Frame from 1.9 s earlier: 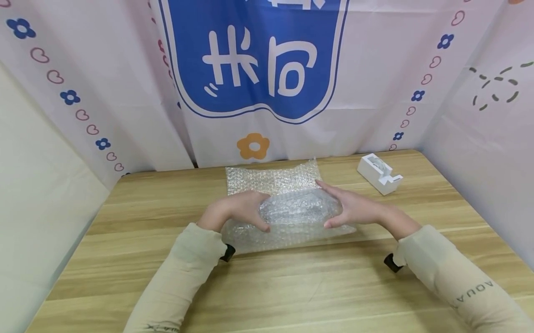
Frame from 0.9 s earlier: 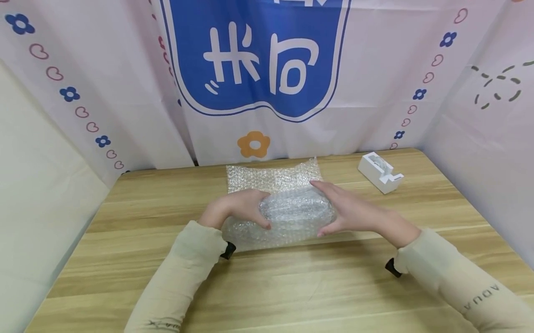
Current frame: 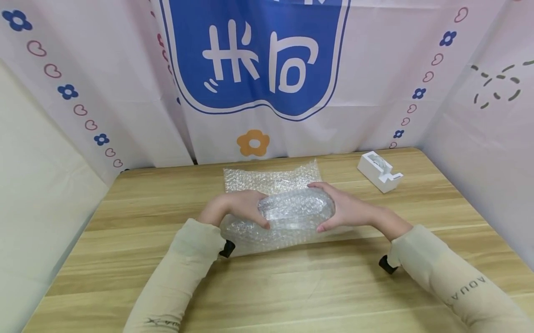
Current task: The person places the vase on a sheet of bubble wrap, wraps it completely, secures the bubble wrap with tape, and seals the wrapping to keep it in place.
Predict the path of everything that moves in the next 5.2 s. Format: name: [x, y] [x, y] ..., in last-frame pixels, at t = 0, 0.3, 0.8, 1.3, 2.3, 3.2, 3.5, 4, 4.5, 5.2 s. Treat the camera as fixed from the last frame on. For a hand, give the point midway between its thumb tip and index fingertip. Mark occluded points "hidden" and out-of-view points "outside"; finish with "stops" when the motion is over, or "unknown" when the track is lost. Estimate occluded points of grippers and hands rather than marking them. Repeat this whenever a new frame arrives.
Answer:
right hand: [304, 206] [306, 202] [307, 201] [307, 201] [305, 197] stops

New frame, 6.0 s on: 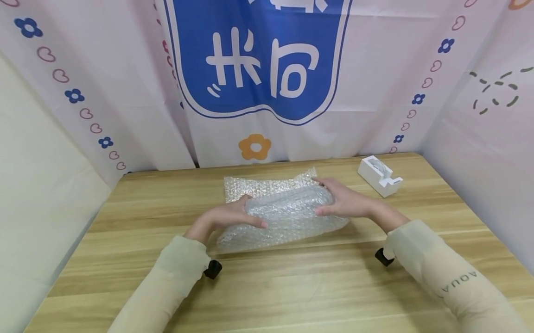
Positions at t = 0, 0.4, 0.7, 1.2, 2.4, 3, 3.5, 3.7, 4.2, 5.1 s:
left hand: [251, 208] [250, 208] [251, 208] [249, 204] [252, 207] [262, 216] [259, 223] [258, 219] [256, 218] [256, 213]

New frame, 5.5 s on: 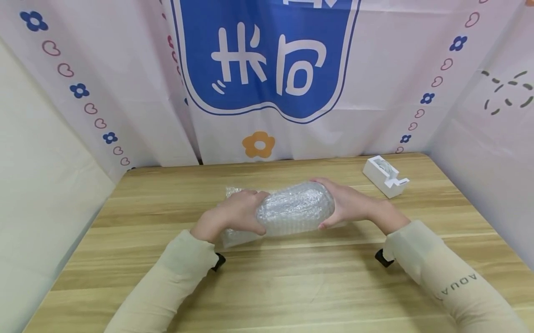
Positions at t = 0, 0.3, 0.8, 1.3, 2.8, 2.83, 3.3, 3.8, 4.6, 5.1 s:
right hand: [307, 203] [307, 205] [306, 206] [305, 203] [306, 195] [306, 195] [305, 189] [305, 201] [301, 197] [300, 198]

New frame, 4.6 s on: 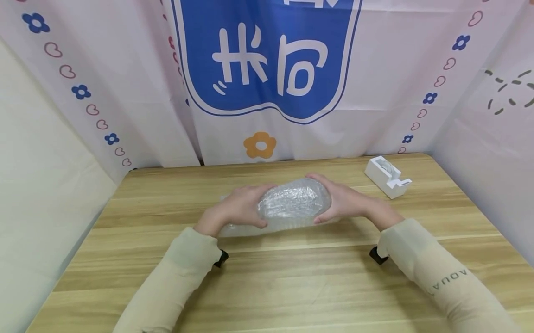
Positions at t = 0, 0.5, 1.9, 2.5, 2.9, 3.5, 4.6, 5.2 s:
left hand: [265, 204] [264, 205] [264, 204] [263, 212] [261, 216] [260, 210] [259, 207] [262, 210]

